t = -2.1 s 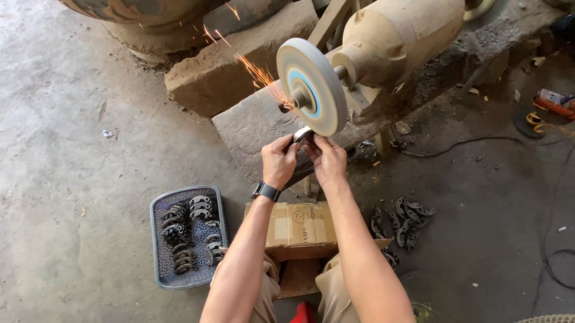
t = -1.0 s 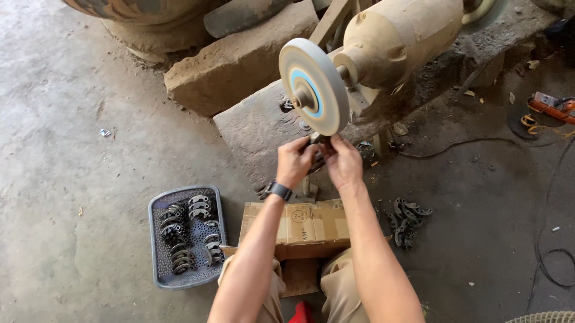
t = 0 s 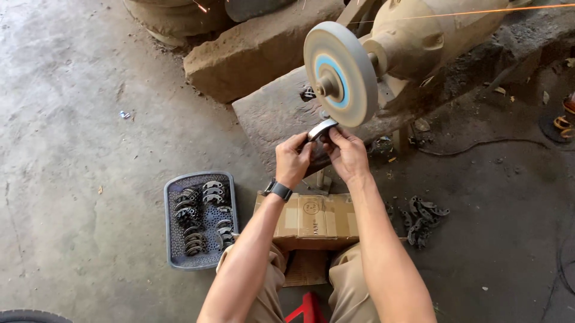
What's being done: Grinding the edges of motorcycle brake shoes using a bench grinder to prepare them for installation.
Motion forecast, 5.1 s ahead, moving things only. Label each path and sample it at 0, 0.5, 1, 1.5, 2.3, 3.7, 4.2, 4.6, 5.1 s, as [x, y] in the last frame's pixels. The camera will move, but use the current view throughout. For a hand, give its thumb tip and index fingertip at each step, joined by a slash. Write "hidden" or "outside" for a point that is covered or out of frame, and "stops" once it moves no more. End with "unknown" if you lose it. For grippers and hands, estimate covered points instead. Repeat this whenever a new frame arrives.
curved metal brake shoe: [321, 128] [328, 134] [333, 131] [321, 129] [330, 132] [318, 126] [311, 127] [310, 127] [305, 131]
left hand: [311, 142]/[309, 134] [329, 136]/[328, 133] [333, 134]/[331, 133] [313, 142]/[311, 134] [331, 135]/[330, 138] [305, 137]/[304, 127] [306, 139]/[306, 135] [304, 134]/[302, 126] [301, 142]/[300, 135]
right hand: [336, 128]/[332, 123] [350, 126]/[346, 123] [352, 123]/[350, 117] [335, 129]/[330, 123] [352, 124]/[348, 118] [329, 129]/[324, 124] [325, 127]/[321, 123] [326, 126]/[320, 121] [318, 132]/[313, 125]

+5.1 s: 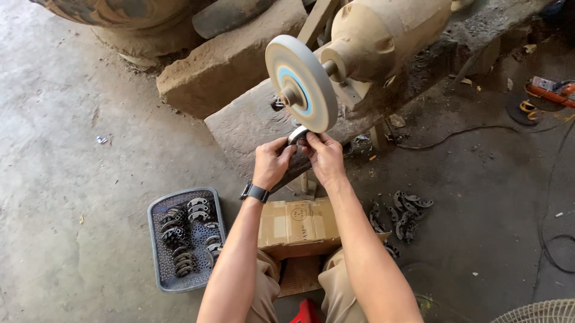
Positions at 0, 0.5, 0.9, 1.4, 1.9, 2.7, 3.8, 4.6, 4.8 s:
curved metal brake shoe: [297, 135] [297, 132] [298, 133] [303, 129] [297, 132] [298, 131] [311, 137] [319, 132] [307, 131]
left hand: [293, 146]/[292, 139] [293, 141]/[291, 132] [289, 147]/[288, 141] [296, 143]/[297, 138] [292, 142]/[291, 136] [292, 144]/[291, 141] [307, 145]/[304, 144] [318, 142]/[320, 138] [297, 146]/[294, 137]
right hand: [310, 135]/[305, 129] [314, 131]/[309, 126] [308, 135]/[304, 131] [315, 132]/[312, 128] [312, 131]/[309, 126] [311, 133]/[307, 129] [330, 134]/[328, 129] [336, 125]/[333, 124] [321, 131]/[316, 128]

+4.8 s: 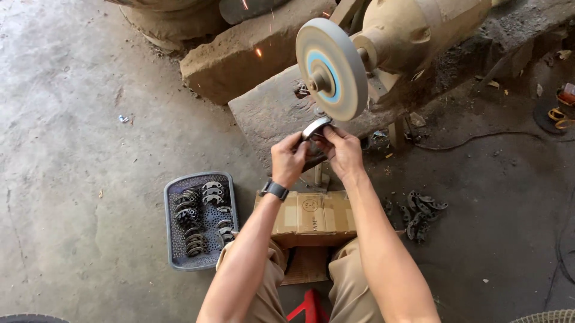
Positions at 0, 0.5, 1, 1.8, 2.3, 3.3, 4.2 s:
curved metal brake shoe: [315, 127] [337, 137] [329, 130] [330, 126] [324, 127] [228, 201] [198, 185]
left hand: [305, 142]/[303, 132] [326, 129]/[327, 135] [321, 136]/[323, 142] [315, 133]/[315, 121] [314, 134]/[314, 124] [242, 223]/[241, 205] [206, 196]/[202, 192]
right hand: [330, 128]/[325, 124] [348, 137]/[345, 136] [341, 127]/[337, 125] [340, 130]/[338, 125] [339, 127]/[336, 123] [242, 178]/[236, 181] [203, 188]/[201, 183]

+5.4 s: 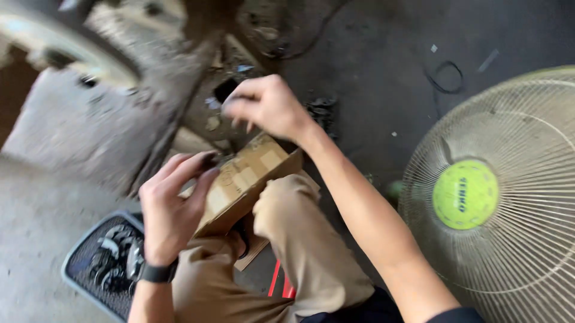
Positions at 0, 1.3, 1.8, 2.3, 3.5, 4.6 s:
curved metal brake shoe: hidden [335, 129] [336, 131] [341, 140] [302, 78] [201, 102]
left hand: [210, 168]/[206, 151] [295, 134]/[292, 122] [295, 131]/[294, 120] [293, 125]/[291, 115] [279, 133]/[274, 127] [191, 109]/[187, 109]
right hand: [227, 109]/[225, 111] [326, 141]/[327, 139] [329, 132]/[338, 129] [341, 142]/[345, 142] [309, 75]/[307, 71] [220, 92]/[216, 90]

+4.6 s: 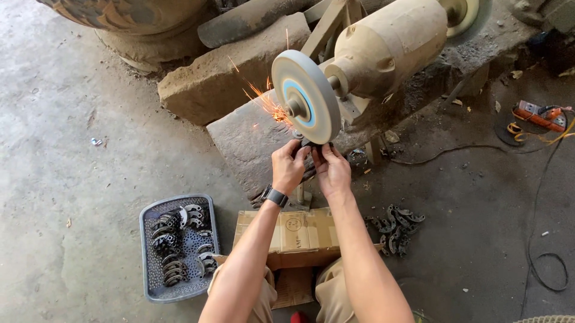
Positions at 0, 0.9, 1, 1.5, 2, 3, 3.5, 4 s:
left hand: [307, 148]/[303, 145] [310, 150]/[308, 144] [308, 151]/[306, 147] [312, 154]/[309, 150] [315, 154]/[314, 149] [311, 156]/[311, 151] [313, 154]/[311, 148] [298, 157]/[296, 151]

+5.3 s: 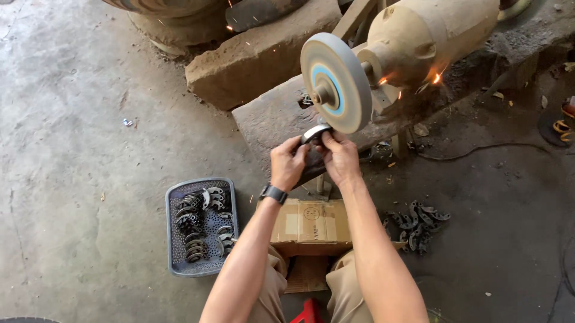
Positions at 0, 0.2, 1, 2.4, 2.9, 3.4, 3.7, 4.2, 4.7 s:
curved metal brake shoe: [315, 132] [307, 139] [309, 136] [305, 134] stops
left hand: [306, 145]/[303, 136] [298, 151]/[296, 142] [304, 148]/[305, 147] [297, 148]/[297, 145] [300, 145]/[299, 136] [300, 143]/[297, 134] [292, 147]/[291, 136] [298, 146]/[297, 139] [296, 147]/[296, 141]
right hand: [328, 132]/[324, 127] [317, 139]/[314, 136] [322, 135]/[320, 131] [316, 135]/[313, 131] [321, 136]/[318, 132] [324, 137]/[321, 131] [315, 139]/[312, 135] stops

